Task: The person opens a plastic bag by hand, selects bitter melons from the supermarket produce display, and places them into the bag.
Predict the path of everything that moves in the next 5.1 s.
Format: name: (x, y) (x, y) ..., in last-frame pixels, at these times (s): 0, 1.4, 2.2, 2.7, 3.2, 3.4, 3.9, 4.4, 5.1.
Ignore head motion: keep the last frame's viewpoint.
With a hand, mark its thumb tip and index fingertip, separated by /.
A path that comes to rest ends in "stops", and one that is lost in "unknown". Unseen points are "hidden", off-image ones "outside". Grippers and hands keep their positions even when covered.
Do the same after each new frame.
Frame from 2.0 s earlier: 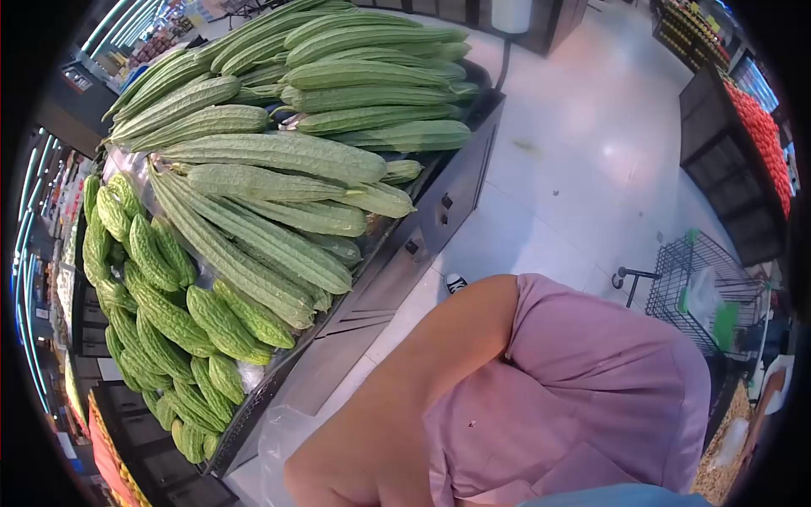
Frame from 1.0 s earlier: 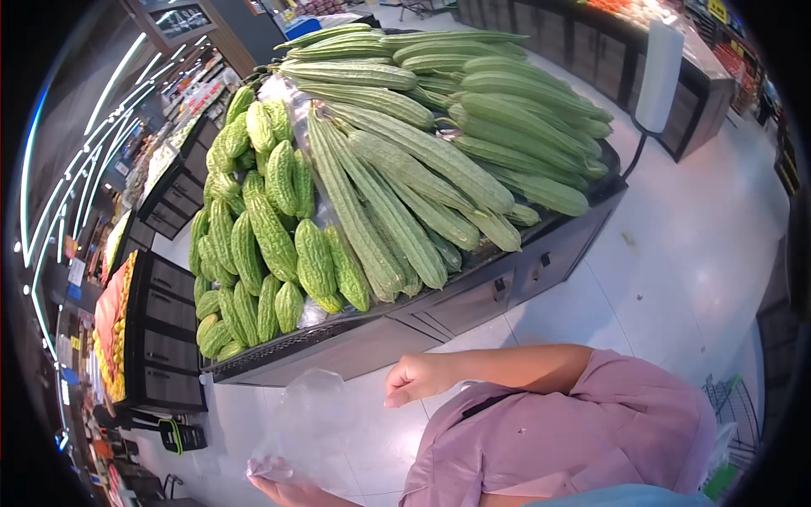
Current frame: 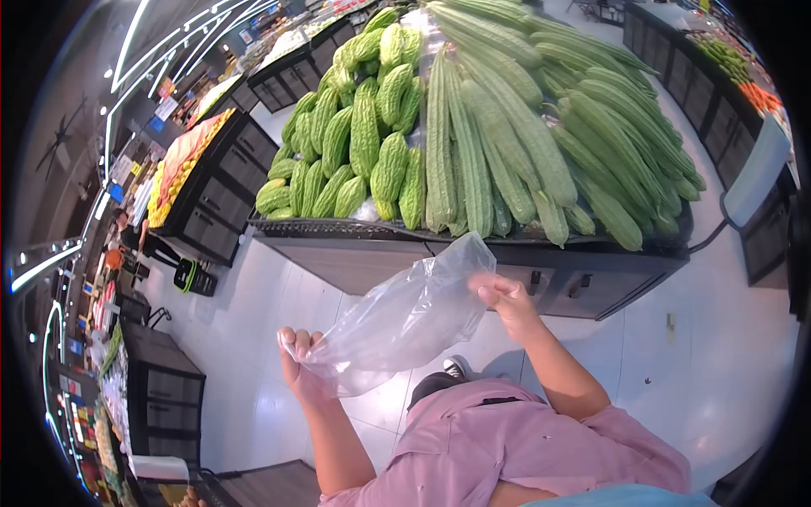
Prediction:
clear plastic bag: (395, 317) (225, 290) (215, 186) (242, 180) (227, 184) (228, 182) (229, 165) (241, 165) (236, 157)
green bitter melon: hidden (282, 169) (282, 169) (282, 169) (277, 169) (271, 156) (228, 180) (247, 168) (252, 164)
left hand: (280, 341)/(290, 344) (225, 314)/(222, 307) (215, 197)/(214, 189) (230, 175)/(235, 174) (217, 162)/(221, 160) (218, 157)/(222, 155) (224, 148)/(225, 149) (250, 175)/(251, 169) (241, 168)/(241, 159)
right hand: (482, 292)/(474, 274) (209, 310)/(199, 302) (222, 191)/(220, 184) (254, 166)/(258, 164) (282, 174)/(279, 156) (271, 169)/(276, 148) (227, 192)/(233, 171) (247, 183)/(258, 173) (258, 171)/(264, 161)

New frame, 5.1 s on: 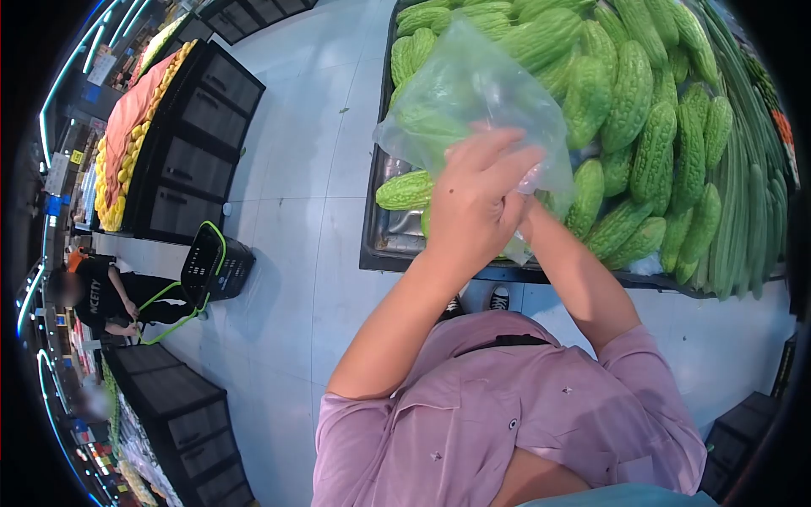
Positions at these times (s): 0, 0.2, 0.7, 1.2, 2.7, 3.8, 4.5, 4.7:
clear plastic bag: (471, 120) (472, 115) (518, 128) (535, 154) (543, 158) (570, 136) (544, 125) (535, 116)
green bitter melon: (433, 129) (425, 138) (445, 99) hidden (429, 154) stops
green bitter melon: (587, 101) (587, 101) (587, 101) (587, 101) (587, 101) (555, 236) (433, 102) (412, 93)
left hand: (516, 175)/(531, 148) (526, 176)/(538, 154) (494, 139)/(502, 122) (483, 138)/(482, 108) (479, 142)/(465, 108) (530, 134)/(531, 116) (590, 190)/(603, 165) (592, 172)/(602, 151)
right hand: (464, 156)/(472, 128) (442, 163)/(448, 136) (453, 181)/(460, 143) (451, 140)/(434, 131) (608, 120)/(633, 102) (611, 255)/(600, 188) (464, 140)/(459, 99) (448, 95)/(448, 82)

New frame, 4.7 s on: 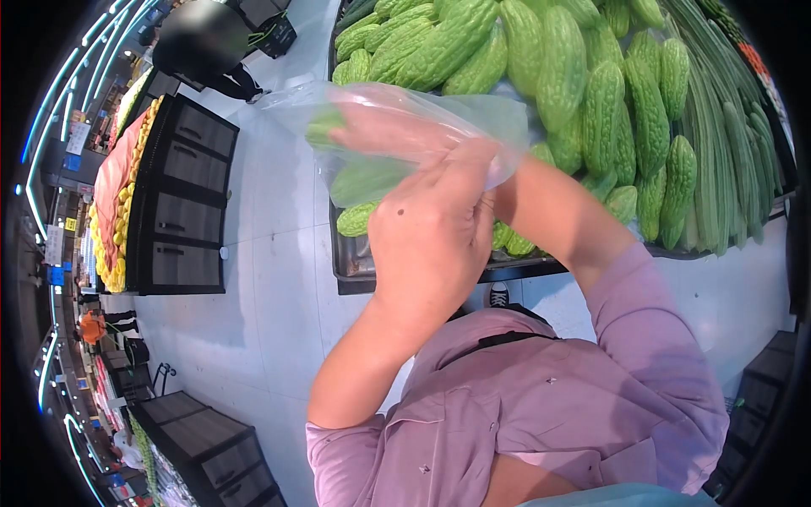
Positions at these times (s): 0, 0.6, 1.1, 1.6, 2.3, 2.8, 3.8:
clear plastic bag: (403, 137) (418, 139) (391, 161) (398, 181) (410, 188) (430, 186) (429, 179)
green bitter melon: (336, 128) (384, 124) (386, 133) (393, 134) stops
left hand: (482, 174)/(489, 147) (495, 208)/(499, 177) (563, 225)/(558, 211) (478, 214)/(474, 174) (379, 210)/(327, 152) (192, 311)/(149, 154) (136, 241)/(95, 155)
right hand: (344, 132)/(346, 118) (414, 208)/(384, 182) (416, 228)/(405, 213) (424, 242)/(417, 232) (418, 230)/(404, 213) (423, 216)/(410, 202) (458, 236)/(439, 216)

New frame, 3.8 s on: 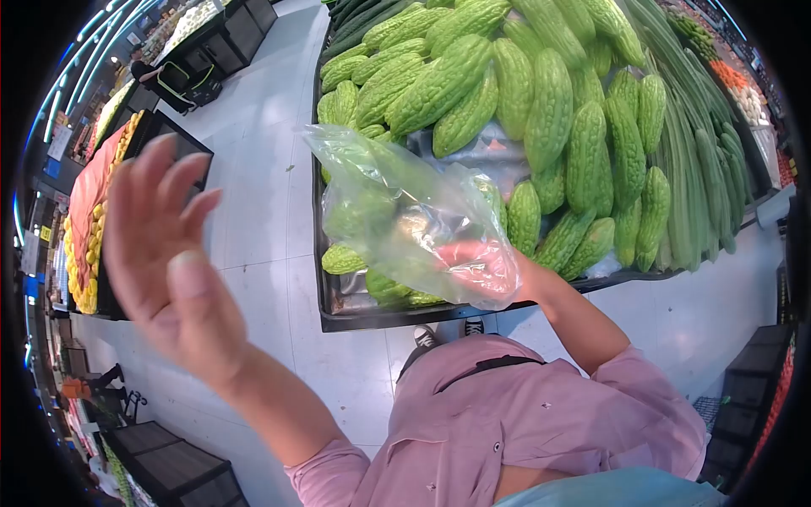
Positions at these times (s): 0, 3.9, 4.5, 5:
clear plastic bag: (412, 215) (424, 217) (416, 214) (429, 211)
green bitter melon: (378, 167) (378, 167) (378, 167) (390, 178)

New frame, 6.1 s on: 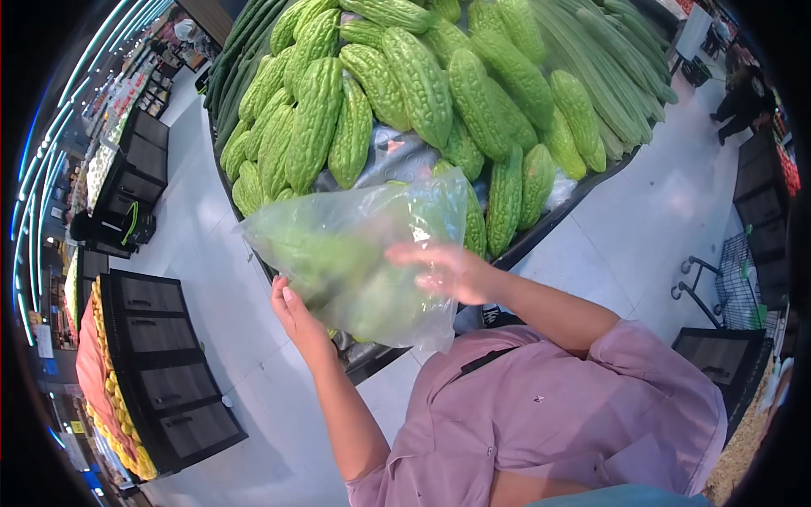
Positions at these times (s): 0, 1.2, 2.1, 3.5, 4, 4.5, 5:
clear plastic bag: (361, 260) (355, 264) (350, 228) (362, 228) (362, 226) (368, 232) (371, 230)
green bitter melon: hidden hidden (304, 293) (304, 293) (286, 291) (314, 287) (314, 287)
green bitter melon: (482, 104) (538, 239) (293, 242) (281, 240) (281, 240) hidden hidden
left hand: (285, 291)/(284, 277) (357, 285)/(342, 261) (420, 296)/(397, 270) (432, 314)/(415, 285) (440, 326)/(424, 298) (479, 326)/(472, 298) (486, 310)/(480, 277)
right hand: (420, 280)/(394, 263) (600, 268)/(547, 209) (323, 251)/(295, 207) (352, 284)/(322, 277) (310, 318)/(295, 272) (369, 316)/(358, 279) (387, 236)/(357, 224)

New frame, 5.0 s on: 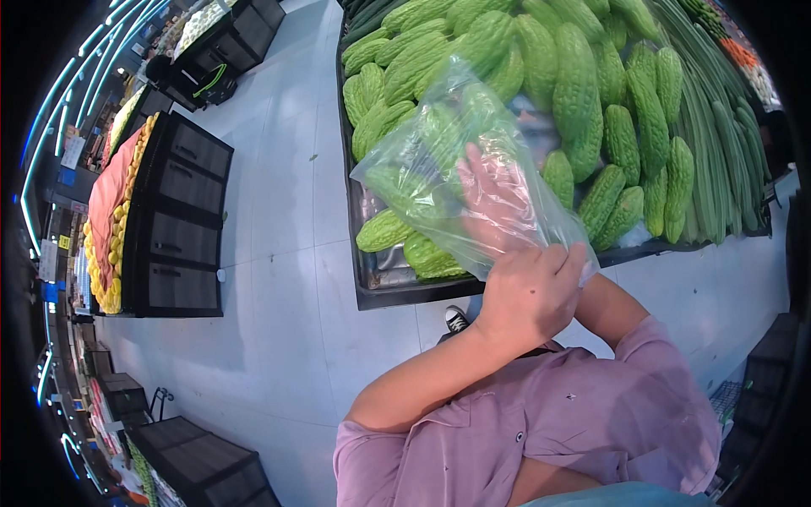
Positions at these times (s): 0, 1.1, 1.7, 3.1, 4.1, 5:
clear plastic bag: (466, 177) (482, 179) (496, 177) (569, 192) (501, 172) (484, 182)
green bitter melon: (649, 120) (649, 120) (649, 120) (649, 120) (573, 233) (441, 202)
left hand: (565, 282)/(582, 247) (571, 260)/(589, 221) (581, 279)/(598, 238) (552, 175)/(535, 161) (578, 213)/(584, 185) (578, 247)/(590, 209)
right hand: (491, 184)/(475, 158) (486, 192)/(484, 144) (475, 166)/(464, 125) (647, 159)/(676, 147) (550, 261)/(558, 205) (477, 238)/(477, 173)

